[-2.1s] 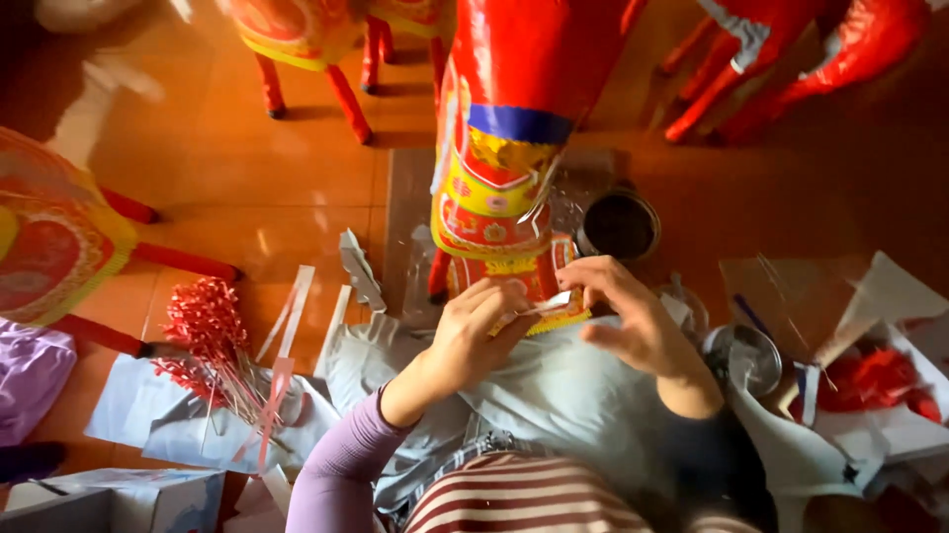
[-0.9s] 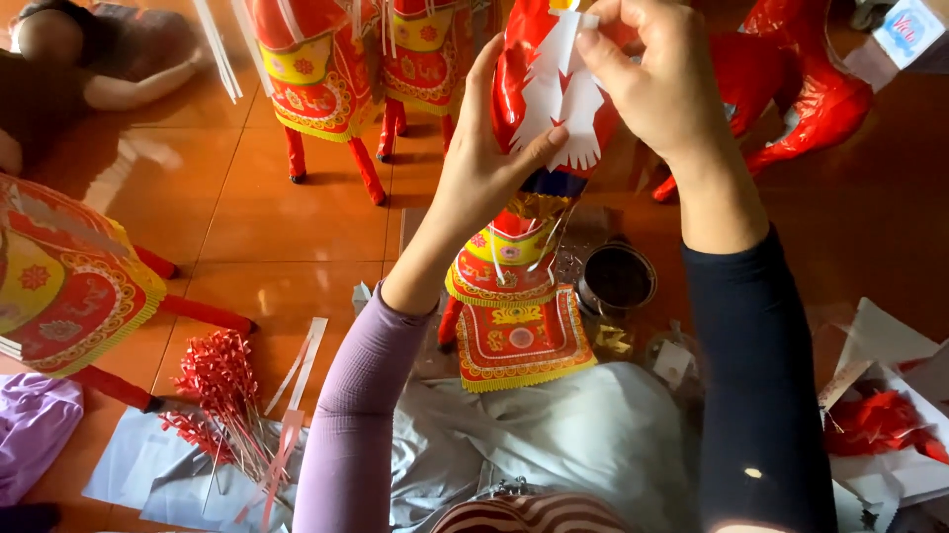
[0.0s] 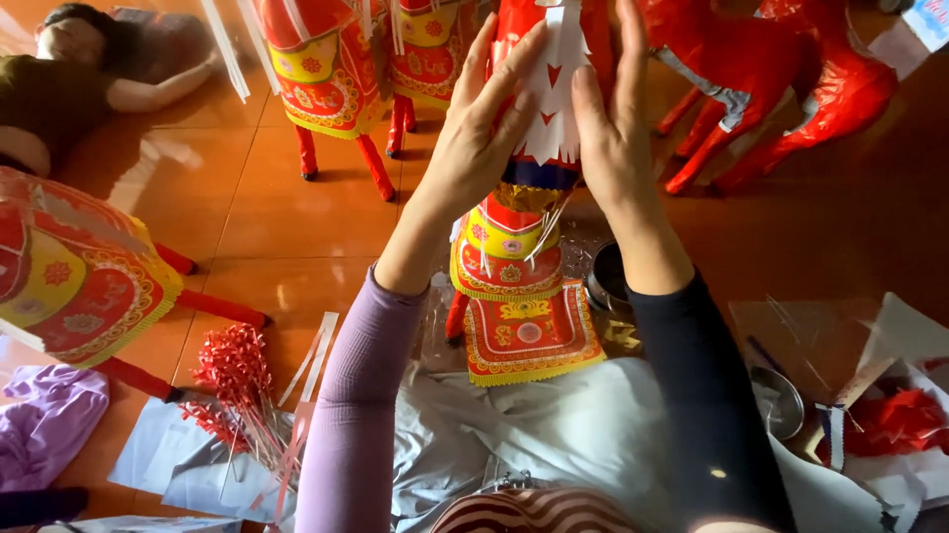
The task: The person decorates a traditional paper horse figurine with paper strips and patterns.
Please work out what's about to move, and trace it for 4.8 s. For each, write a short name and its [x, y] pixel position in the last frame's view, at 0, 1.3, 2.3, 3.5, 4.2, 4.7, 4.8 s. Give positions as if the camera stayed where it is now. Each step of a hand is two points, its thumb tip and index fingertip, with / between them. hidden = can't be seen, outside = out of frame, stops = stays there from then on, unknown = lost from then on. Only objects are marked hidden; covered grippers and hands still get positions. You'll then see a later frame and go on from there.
white fringed paper mane cutout: [553, 89] [536, 88] [493, 98] stops
left hand: [532, 96]/[533, 38] [495, 196]/[502, 156] [425, 345]/[427, 335] [495, 465]/[488, 466] [456, 505]/[463, 494] [447, 461]/[438, 468] [445, 449]/[441, 451]
right hand: [581, 71]/[624, 8] [571, 181]/[552, 149] [576, 342]/[570, 328] [529, 399]/[525, 387] [531, 419]/[527, 405] [520, 436]/[512, 422] [523, 439]/[513, 425]

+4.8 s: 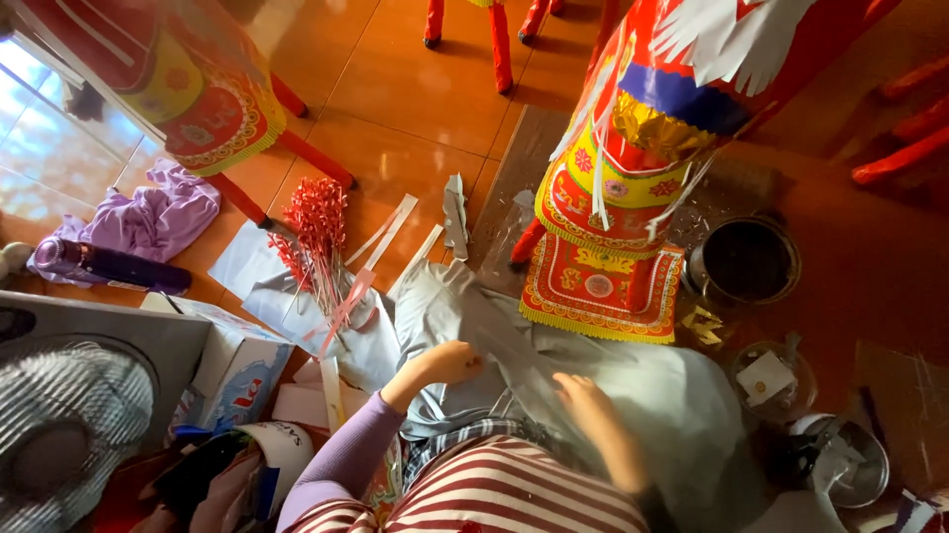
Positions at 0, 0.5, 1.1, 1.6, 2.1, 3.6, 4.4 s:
left hand: [479, 372]/[475, 370] [485, 364]/[483, 359] [484, 363]/[480, 362] [489, 357]/[487, 359] [553, 352]/[556, 347] [150, 106]/[48, 115] [581, 330]/[592, 303]
right hand: [557, 394]/[552, 376] [577, 398]/[570, 380] [587, 401]/[584, 381] [585, 399]/[584, 382] [584, 371]/[577, 363] [574, 375]/[571, 363] [576, 376]/[576, 364]

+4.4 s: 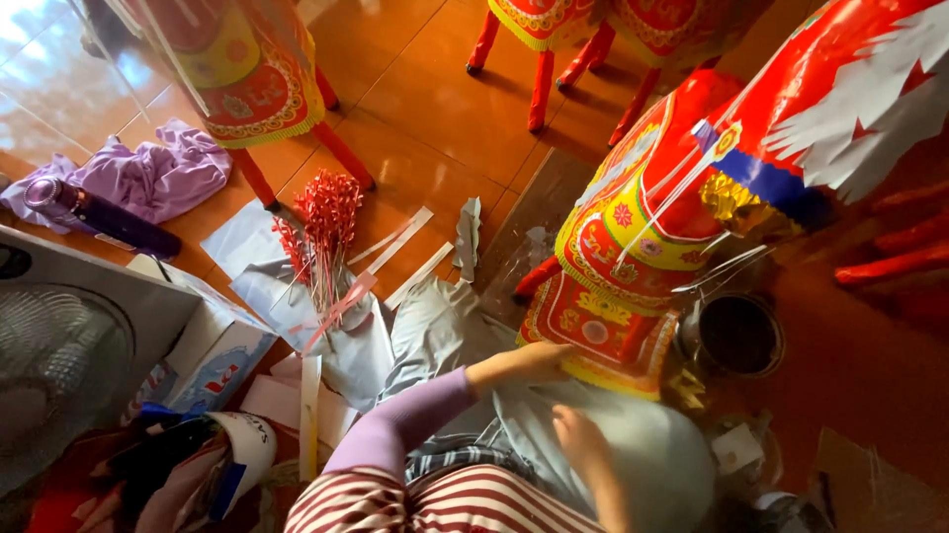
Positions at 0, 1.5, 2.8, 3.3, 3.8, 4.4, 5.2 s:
left hand: [572, 377]/[587, 352] [509, 380]/[518, 367] [374, 271]/[371, 263] [413, 253]/[416, 253] [449, 254]/[452, 254] [446, 254]/[445, 253] [565, 231]/[576, 216]
right hand: [557, 421]/[557, 409] [564, 417]/[558, 401] [669, 421]/[672, 428] [672, 422]/[676, 430] [664, 417]/[666, 426] [665, 420]/[666, 424] [667, 415]/[662, 418]

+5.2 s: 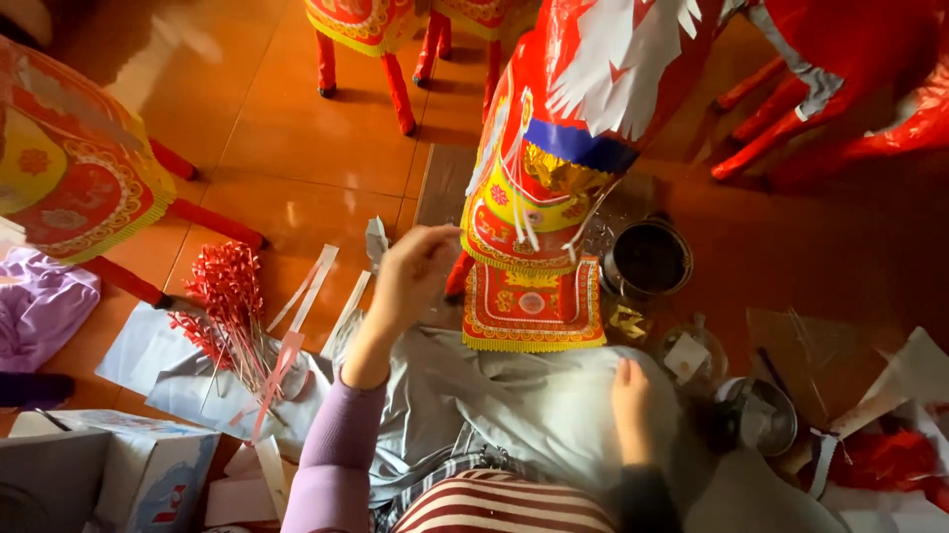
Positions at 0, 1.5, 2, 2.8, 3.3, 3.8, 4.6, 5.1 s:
left hand: [451, 250]/[456, 231] [554, 235]/[579, 198] [560, 240]/[555, 205] [541, 238]/[524, 223] [510, 244]/[512, 215] [586, 207]/[605, 91] [583, 235]/[611, 126] [580, 223]/[605, 131]
right hand: [623, 357]/[621, 361] [611, 377]/[616, 382] [608, 366]/[612, 369] [616, 361]/[612, 363] [646, 320]/[634, 320] [709, 132]/[746, 10] [653, 214]/[673, 152] [656, 206]/[659, 151]

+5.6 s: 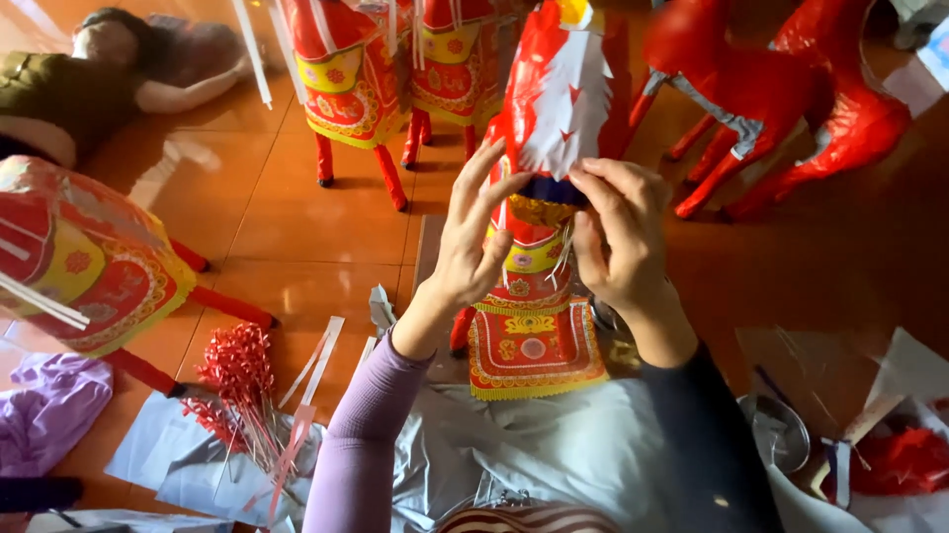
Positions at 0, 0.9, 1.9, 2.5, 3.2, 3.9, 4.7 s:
left hand: [508, 223]/[520, 169] [410, 366]/[408, 361] [134, 408]/[130, 399] [425, 380]/[426, 372] [469, 398]/[471, 388] [451, 391]/[456, 385] [449, 391]/[453, 386]
right hand: [584, 210]/[577, 172] [605, 367]/[603, 359] [599, 388]/[600, 383] [599, 396]/[597, 389] [641, 385]/[641, 381] [665, 394]/[661, 384] [653, 395]/[654, 398]

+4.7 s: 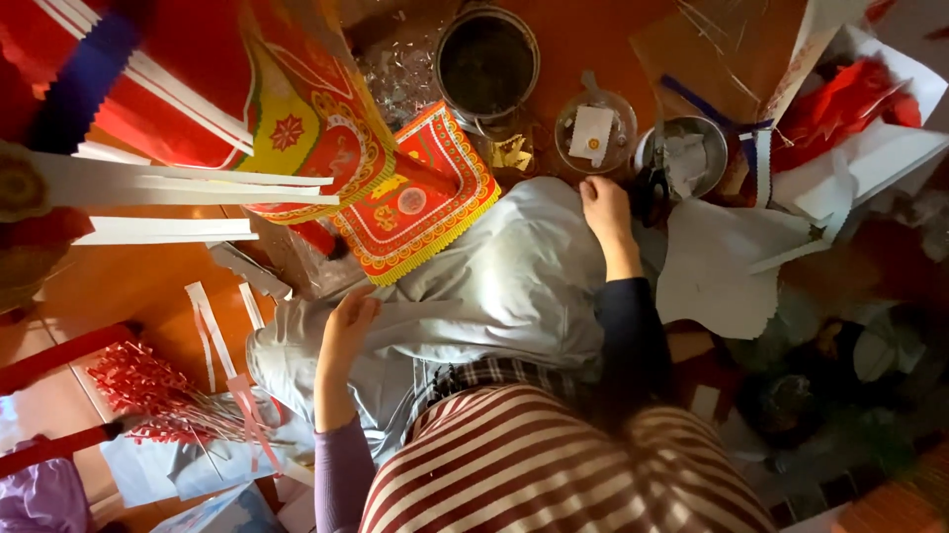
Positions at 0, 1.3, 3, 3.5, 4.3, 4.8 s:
black-handled scissors: [652, 181] [657, 158] [634, 225] stops
left hand: [371, 301]/[374, 289] [366, 309]/[368, 295] outside unknown
right hand: [584, 181]/[586, 180] [635, 179]/[645, 158] [509, 219]/[514, 208] [544, 212]/[548, 203] [529, 208]/[539, 202] [440, 170]/[426, 149]

